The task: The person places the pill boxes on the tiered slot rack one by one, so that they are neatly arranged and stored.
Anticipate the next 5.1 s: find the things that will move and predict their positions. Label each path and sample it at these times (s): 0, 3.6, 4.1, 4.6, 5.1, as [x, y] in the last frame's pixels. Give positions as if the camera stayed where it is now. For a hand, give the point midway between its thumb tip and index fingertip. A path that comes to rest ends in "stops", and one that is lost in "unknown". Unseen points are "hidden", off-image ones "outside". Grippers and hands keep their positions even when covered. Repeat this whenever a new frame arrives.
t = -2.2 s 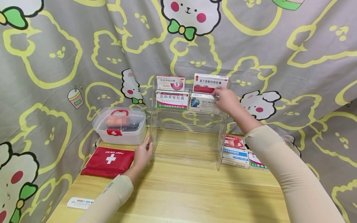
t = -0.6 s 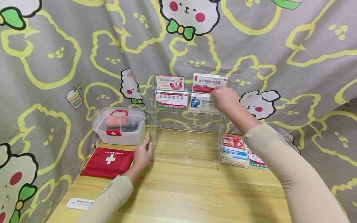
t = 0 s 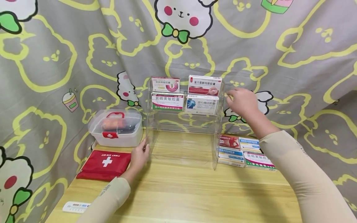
white, magenta and green pill box: [259, 161] hidden [265, 133] [261, 122] [243, 116]

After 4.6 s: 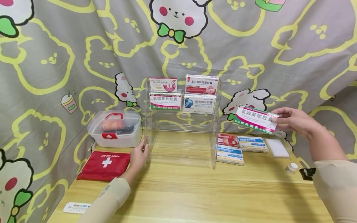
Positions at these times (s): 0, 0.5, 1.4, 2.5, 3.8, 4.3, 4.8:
white, magenta and green pill box: [257, 120] [238, 114] [203, 111] [174, 114] [167, 120] stops
right hand: [272, 118] [254, 112] [216, 107] [186, 110] [176, 117] stops

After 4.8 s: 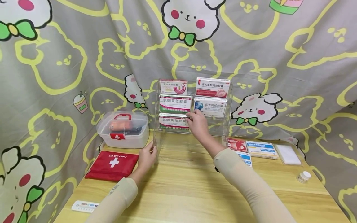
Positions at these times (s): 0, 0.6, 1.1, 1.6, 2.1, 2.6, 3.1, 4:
white, blue and yellow pill box: [246, 159] [246, 159] [246, 159] [246, 159] [246, 159] [246, 159] [246, 159] [239, 168]
right hand: [186, 117] [185, 116] [189, 112] [212, 103] [230, 112] [246, 132] [246, 157] [247, 160]

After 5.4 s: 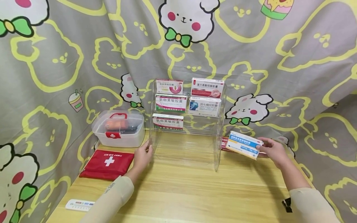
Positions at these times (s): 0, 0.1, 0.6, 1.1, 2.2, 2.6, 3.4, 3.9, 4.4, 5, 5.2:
white, blue and yellow pill box: [244, 145] [245, 143] [246, 130] [245, 119] [204, 112] [202, 115] [201, 123] stops
right hand: [259, 143] [261, 141] [263, 128] [261, 114] [218, 108] [215, 111] [212, 118] [216, 117] [217, 112] [244, 110] [250, 115]

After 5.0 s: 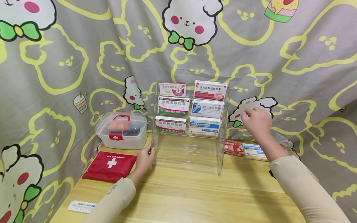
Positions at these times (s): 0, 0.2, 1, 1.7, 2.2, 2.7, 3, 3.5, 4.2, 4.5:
white, blue and yellow pill box: [255, 152] [255, 152] [255, 152] [257, 149] [257, 152] [261, 153] [266, 153] [272, 151] [285, 144] [282, 135]
right hand: [247, 113] [254, 118] [267, 142] [266, 153] [268, 151] [274, 149] [277, 150] [276, 143] [278, 126] [279, 120]

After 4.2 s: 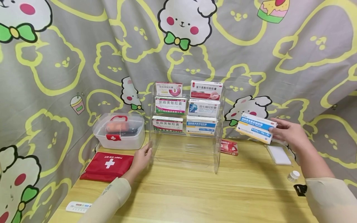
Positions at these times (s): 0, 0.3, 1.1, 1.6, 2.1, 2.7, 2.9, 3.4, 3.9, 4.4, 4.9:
white, blue and yellow pill box: [256, 128] [255, 121] [226, 120] [200, 125] [184, 131] [172, 137] [170, 137] [168, 138] stops
right hand: [272, 124] [273, 118] [241, 117] [214, 121] [195, 127] [180, 135] [178, 134] [178, 136] [179, 134] [180, 135] [210, 123]

